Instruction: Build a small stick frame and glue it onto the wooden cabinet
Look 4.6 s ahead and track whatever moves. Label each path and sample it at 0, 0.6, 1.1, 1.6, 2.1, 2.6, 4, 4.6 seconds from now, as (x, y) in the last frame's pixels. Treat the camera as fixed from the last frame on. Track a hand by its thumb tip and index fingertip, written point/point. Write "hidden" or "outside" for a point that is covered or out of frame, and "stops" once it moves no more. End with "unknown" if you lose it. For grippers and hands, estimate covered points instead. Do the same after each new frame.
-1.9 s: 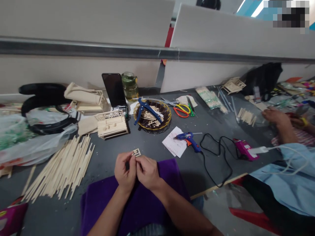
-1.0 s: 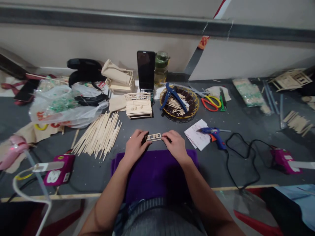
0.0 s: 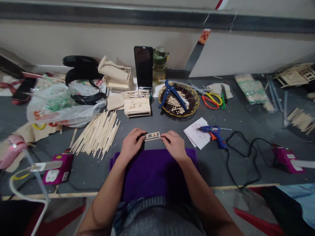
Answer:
left hand: (144, 136)/(147, 133) (150, 137)/(150, 136) (146, 139)/(146, 137) (146, 139)/(146, 137) (151, 139)/(152, 134) (151, 137)/(152, 132) stops
right hand: (163, 137)/(160, 137) (162, 137)/(159, 136) (157, 139)/(152, 136) (158, 139)/(152, 135) (159, 144)/(154, 139) stops

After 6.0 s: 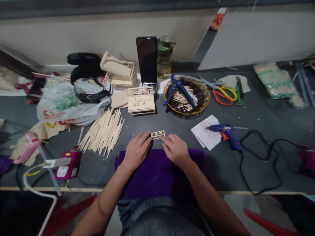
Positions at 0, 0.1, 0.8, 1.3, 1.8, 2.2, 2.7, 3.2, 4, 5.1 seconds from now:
right hand: (163, 143)/(159, 137) (163, 143)/(159, 137) (163, 143)/(159, 136) (164, 143)/(160, 137) (169, 140)/(164, 136) stops

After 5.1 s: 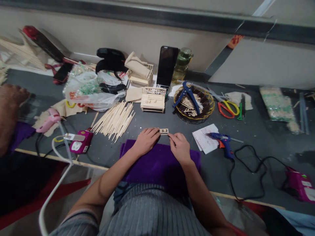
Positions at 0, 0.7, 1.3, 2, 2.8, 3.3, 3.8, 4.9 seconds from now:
left hand: (157, 137)/(161, 133) (152, 137)/(154, 135) (147, 134)/(141, 143) (154, 139)/(155, 136) (155, 140)/(156, 137) (155, 139)/(156, 137) (155, 139)/(157, 136) (161, 134)/(162, 131)
right hand: (171, 138)/(167, 134) (173, 138)/(168, 134) (177, 136)/(175, 136) (172, 138)/(169, 133) (172, 139)/(167, 135) (172, 139)/(167, 135) (172, 140)/(167, 137) (171, 135)/(169, 130)

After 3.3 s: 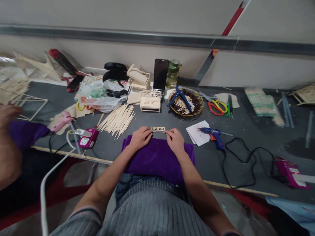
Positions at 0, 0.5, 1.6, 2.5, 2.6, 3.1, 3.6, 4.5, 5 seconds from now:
left hand: (152, 134)/(153, 132) (152, 133)/(154, 132) (158, 130)/(159, 127) (156, 124)/(157, 122) (152, 122)/(154, 121) (159, 126)/(180, 138) (179, 163)/(188, 165) (151, 112)/(151, 110) (158, 127)/(160, 128)
right hand: (168, 134)/(163, 131) (168, 135)/(163, 132) (167, 130)/(165, 127) (169, 126)/(167, 126) (169, 126)/(167, 126) (173, 150)/(159, 150) (176, 157)/(176, 148) (173, 128)/(170, 124) (169, 127)/(168, 129)

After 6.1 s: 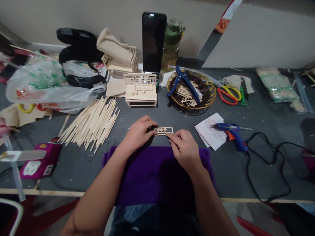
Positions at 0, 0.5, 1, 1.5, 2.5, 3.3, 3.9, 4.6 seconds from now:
left hand: (155, 131)/(159, 126) (155, 132)/(162, 130) (155, 130)/(162, 128) (155, 128)/(161, 128) (158, 130)/(162, 129) (166, 129)/(167, 130) (159, 136)/(160, 136) (163, 147)/(166, 137)

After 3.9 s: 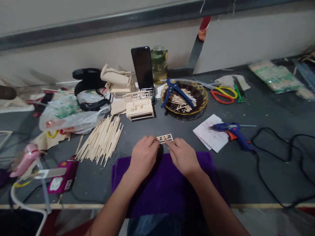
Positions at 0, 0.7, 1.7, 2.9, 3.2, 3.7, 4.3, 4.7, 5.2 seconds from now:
left hand: (159, 145)/(160, 145) (165, 155)/(167, 145) (168, 155)/(167, 145) (167, 155)/(166, 143) (167, 155)/(166, 143) (167, 154)/(166, 144) (167, 155)/(167, 144) (167, 155)/(166, 145) (152, 142)/(154, 136)
right hand: (170, 148)/(164, 140) (170, 147)/(165, 141) (175, 146)/(171, 139) (174, 146)/(167, 139) stops

